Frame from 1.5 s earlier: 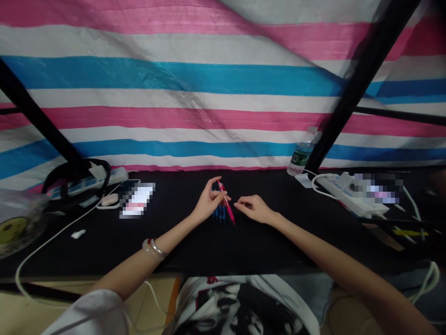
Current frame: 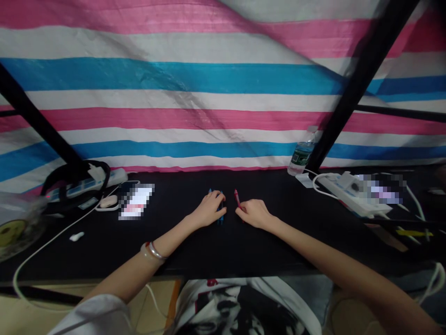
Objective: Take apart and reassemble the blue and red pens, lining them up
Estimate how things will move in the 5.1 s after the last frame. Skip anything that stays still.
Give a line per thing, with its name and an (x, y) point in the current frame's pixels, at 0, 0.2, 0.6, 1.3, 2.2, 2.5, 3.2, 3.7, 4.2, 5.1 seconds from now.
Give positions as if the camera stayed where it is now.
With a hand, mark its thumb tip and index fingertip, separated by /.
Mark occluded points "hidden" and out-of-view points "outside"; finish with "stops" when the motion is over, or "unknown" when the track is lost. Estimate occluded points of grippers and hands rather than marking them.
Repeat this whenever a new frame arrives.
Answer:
blue pen: (222, 212) (222, 212) (222, 212) (220, 205) (215, 182) (213, 184) (223, 197) (229, 184) (230, 186) (234, 190)
left hand: (226, 208)/(226, 203) (226, 207)/(225, 203) (226, 205)/(222, 200) (225, 205)/(216, 208) (217, 187)/(214, 190) (219, 190)/(218, 187) (228, 201)/(231, 195) (217, 188)/(221, 185) (216, 187)/(219, 187) (221, 191)/(222, 198)
right hand: (238, 208)/(244, 215) (238, 207)/(244, 216) (237, 208)/(243, 216) (236, 208)/(240, 217) (237, 199)/(243, 210) (242, 193)/(239, 186) (238, 199)/(232, 192) (245, 191)/(240, 186) (244, 192)/(238, 188) (249, 192)/(246, 192)

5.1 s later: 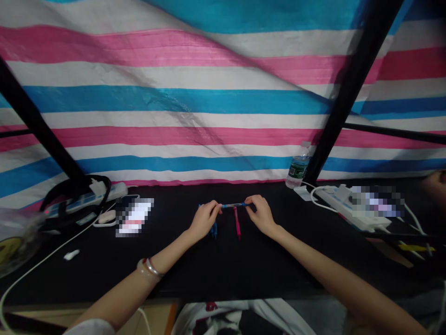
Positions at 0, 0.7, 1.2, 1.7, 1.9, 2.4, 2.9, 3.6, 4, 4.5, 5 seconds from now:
blue pen: (233, 206) (227, 205) (229, 206) (232, 204) (233, 205) (233, 205) (231, 206) (223, 201) (221, 199) (219, 195) (219, 195)
left hand: (221, 205)/(222, 212) (217, 203)/(217, 214) (217, 203)/(218, 218) (223, 209)/(223, 207) (224, 208)/(223, 209) (221, 206)/(219, 215) (221, 205)/(219, 217) (213, 197)/(214, 207) (212, 197)/(214, 207) stops
right hand: (249, 206)/(246, 206) (243, 209)/(235, 204) (244, 207)/(238, 205) (248, 205)/(242, 203) (248, 205)/(242, 203) (247, 206)/(242, 204) (248, 207)/(242, 206) (252, 204)/(248, 202) (251, 202)/(247, 200) (248, 202)/(246, 197) (246, 205)/(242, 199)

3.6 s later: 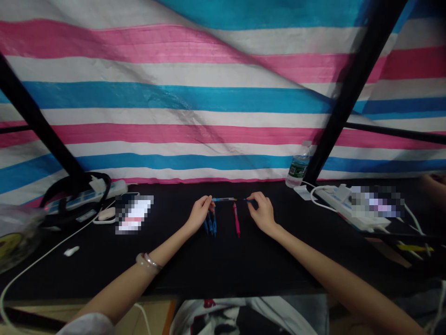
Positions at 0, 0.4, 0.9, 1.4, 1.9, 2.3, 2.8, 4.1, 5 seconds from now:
blue pen: (223, 199) (221, 197) (219, 194) (219, 194) (220, 194) (220, 195) (220, 197) (232, 205) (231, 205)
left hand: (212, 195)/(214, 205) (212, 195)/(213, 205) (210, 194)/(212, 204) (210, 195)/(212, 202) (211, 195)/(213, 202) (211, 194)/(212, 204) (210, 194)/(208, 208) (220, 205)/(221, 209) (217, 202)/(219, 206)
right hand: (252, 203)/(248, 201) (250, 201)/(247, 198) (248, 201)/(246, 196) (246, 203)/(241, 198) (244, 205)/(239, 199) (244, 205)/(240, 199) (245, 205)/(241, 201) (244, 208)/(241, 206) (242, 208)/(239, 206)

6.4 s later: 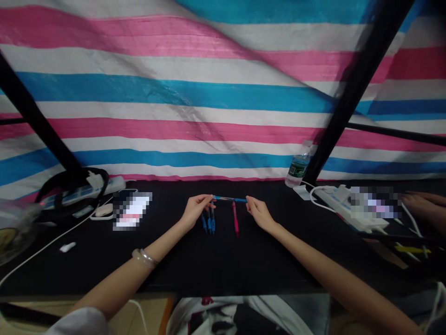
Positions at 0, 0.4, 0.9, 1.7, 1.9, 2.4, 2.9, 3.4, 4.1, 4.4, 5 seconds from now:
blue pen: (229, 199) (229, 200) (229, 199) (228, 200) (228, 199) (224, 201) (217, 207) (216, 213) stops
left hand: (213, 196)/(215, 198) (212, 194)/(214, 195) (212, 194)/(214, 195) (211, 194)/(213, 194) (211, 195)/(213, 194) (212, 195)/(212, 191) (212, 196)/(208, 189) (217, 199)/(212, 194) stops
right hand: (248, 198)/(250, 211) (247, 198)/(249, 214) (247, 200)/(249, 208) (244, 200)/(245, 207) (244, 199)/(247, 210) (239, 207)/(242, 215) stops

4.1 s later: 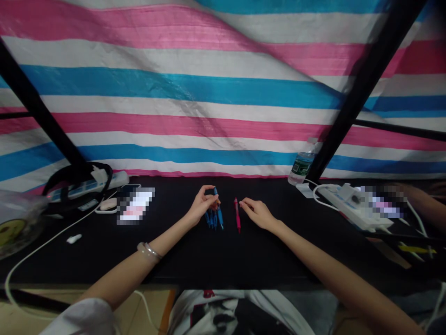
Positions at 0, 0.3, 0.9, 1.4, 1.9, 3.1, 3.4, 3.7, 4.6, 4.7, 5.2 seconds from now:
blue pen: (218, 208) (218, 208) (219, 209) (218, 203) (224, 207) (229, 214) (231, 216) stops
left hand: (220, 195)/(215, 189) (218, 194)/(212, 189) (219, 194)/(213, 190) (220, 198)/(216, 182) (223, 205)/(231, 195) (228, 216)/(232, 215) (229, 217)/(235, 216) (230, 219)/(237, 215) (231, 221)/(238, 211) (231, 221)/(238, 210) (227, 212)/(231, 205)
right hand: (242, 204)/(242, 210) (241, 205)/(241, 209) (241, 205)/(241, 210) (235, 210)/(240, 216) (229, 222)/(235, 223) (238, 209)/(236, 203) (237, 210)/(236, 205) (237, 210)/(235, 205) (239, 209)/(235, 203) stops

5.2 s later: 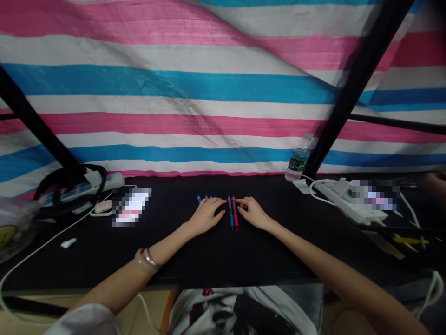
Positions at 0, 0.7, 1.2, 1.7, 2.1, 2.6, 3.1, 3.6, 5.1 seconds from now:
blue pen: (212, 215) (212, 215) (213, 212) (220, 195) (216, 201) (224, 207) (227, 202) stops
left hand: (224, 211)/(228, 203) (217, 207)/(211, 208) (217, 208)/(211, 211) (221, 201)/(219, 200) (221, 203)/(221, 200) (226, 209)/(229, 205) (223, 203)/(221, 205) (221, 201)/(218, 205) (223, 203)/(219, 211)
right hand: (239, 207)/(233, 203) (238, 209)/(233, 203) (239, 208)/(234, 201) (239, 206)/(234, 200) (240, 202)/(236, 195) (240, 197)/(239, 204) (240, 197)/(245, 210) (237, 204)/(236, 202) (241, 204)/(232, 203)

